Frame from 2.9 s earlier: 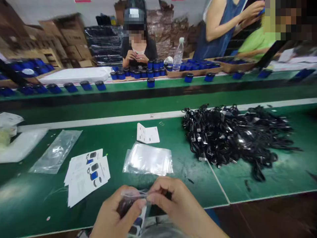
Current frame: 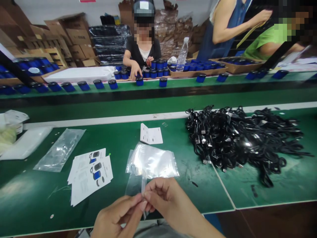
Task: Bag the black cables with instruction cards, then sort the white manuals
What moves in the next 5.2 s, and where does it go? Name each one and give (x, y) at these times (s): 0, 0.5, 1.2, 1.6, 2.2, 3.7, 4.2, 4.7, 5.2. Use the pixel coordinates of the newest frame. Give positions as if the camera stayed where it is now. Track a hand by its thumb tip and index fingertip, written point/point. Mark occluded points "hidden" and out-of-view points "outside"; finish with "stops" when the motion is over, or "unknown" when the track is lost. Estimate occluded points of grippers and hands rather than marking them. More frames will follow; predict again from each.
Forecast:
clear zip bag: (137, 190) (127, 184) (132, 187) (133, 188) (124, 179) (131, 189) (129, 189) (127, 188) (126, 187)
folded white instruction card: hidden hidden hidden (147, 133) (140, 202) (131, 190) (129, 188) (127, 187) (125, 185)
coiled black cable: hidden hidden hidden hidden hidden hidden hidden (193, 140) (147, 198)
right hand: (142, 192)/(143, 201) (146, 198)/(141, 194) (144, 141)/(147, 135) (138, 125)/(146, 123) (151, 195)/(150, 209) (150, 207)/(148, 211) (170, 172)/(171, 168) (197, 145)/(195, 145) (158, 202)/(152, 204)

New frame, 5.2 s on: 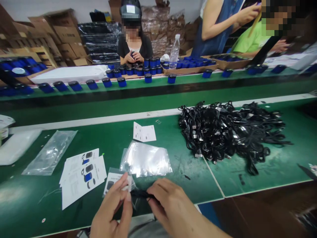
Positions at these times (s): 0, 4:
left hand: (130, 198)/(132, 193) (140, 206)/(146, 189)
right hand: (151, 197)/(145, 199) (154, 172)/(153, 172)

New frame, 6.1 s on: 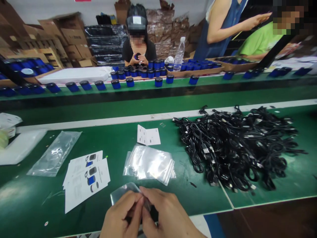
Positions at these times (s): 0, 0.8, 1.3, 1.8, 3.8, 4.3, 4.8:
clear zip bag: (127, 196) (115, 193) (126, 202) (131, 201) hidden (129, 190) (126, 191)
folded white instruction card: hidden hidden hidden (143, 134) hidden (127, 188) (124, 189)
coiled black cable: hidden hidden hidden hidden (195, 151) (176, 185) (154, 207)
left hand: (143, 201)/(144, 211) (133, 200)/(132, 212) (130, 206)/(128, 220) (135, 201)/(131, 215) unknown
right hand: (147, 211)/(138, 203) (138, 203)/(135, 207) (135, 133)/(144, 127) (139, 128)/(145, 129) (190, 147)/(200, 155) (168, 190)/(167, 186) (144, 206)/(141, 198)

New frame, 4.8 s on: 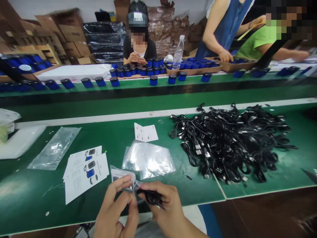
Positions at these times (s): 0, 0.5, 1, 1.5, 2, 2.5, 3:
clear zip bag: (124, 182) (128, 182) (131, 187) (133, 204) (141, 208) (139, 205) (143, 204)
folded white instruction card: (122, 180) (126, 179) (129, 185) (133, 207) (142, 210) (139, 208) (143, 206)
coiled black cable: (151, 196) (141, 196) (135, 191) (127, 206) (140, 208) (137, 206) (142, 205)
left hand: (133, 199)/(136, 207) (130, 200)/(136, 204) (136, 206)/(142, 214) (141, 203)/(137, 198) (133, 192)/(134, 200) (129, 191)/(131, 194) (131, 192)/(132, 195)
right hand: (141, 195)/(139, 188) (145, 202)/(136, 191) (146, 192)/(147, 208) (145, 201)/(142, 203) (152, 190)/(152, 199) (151, 186)/(151, 193) (150, 186)/(150, 193)

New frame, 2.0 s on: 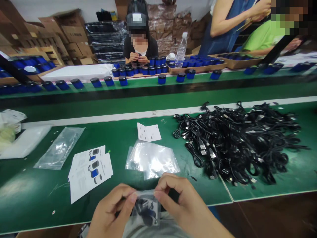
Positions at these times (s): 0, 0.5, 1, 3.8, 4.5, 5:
clear zip bag: hidden hidden hidden (158, 160) (152, 178) (138, 184)
left hand: (137, 193)/(138, 201) (133, 191)/(135, 195) (135, 193)/(137, 196) (146, 185)/(151, 177) (148, 168)/(146, 172) unknown
right hand: (157, 191)/(157, 201) (156, 187)/(156, 194) (155, 187)/(155, 195) (170, 158)/(172, 152) (163, 175)/(163, 177) (142, 189)/(145, 195)

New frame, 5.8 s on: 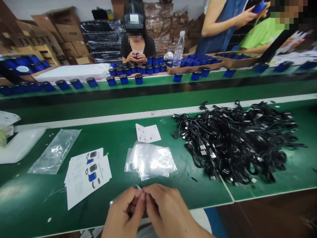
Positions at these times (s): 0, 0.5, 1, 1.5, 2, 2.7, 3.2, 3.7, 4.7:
clear zip bag: (130, 194) (133, 199) (126, 190) (121, 177) (119, 173) (128, 182) (138, 189) (133, 188) (129, 180)
folded white instruction card: hidden (141, 133) (146, 131) (135, 213) (143, 200) (137, 187) (139, 190) (129, 185) (126, 176)
left hand: (145, 195)/(145, 207) (137, 196)/(132, 213) (130, 188)/(128, 203) (120, 179)/(119, 194) (119, 179)/(120, 186) (140, 200)/(143, 202) (136, 203)/(140, 208) (144, 197)/(145, 202) (128, 193)/(132, 184)
right hand: (148, 200)/(142, 202) (135, 131)/(144, 126) (148, 130)/(150, 132) (138, 203)/(141, 211) (144, 205)/(141, 211) (154, 200)/(148, 198) (151, 208)/(149, 217) (173, 165)/(172, 159) (164, 200)/(157, 196)

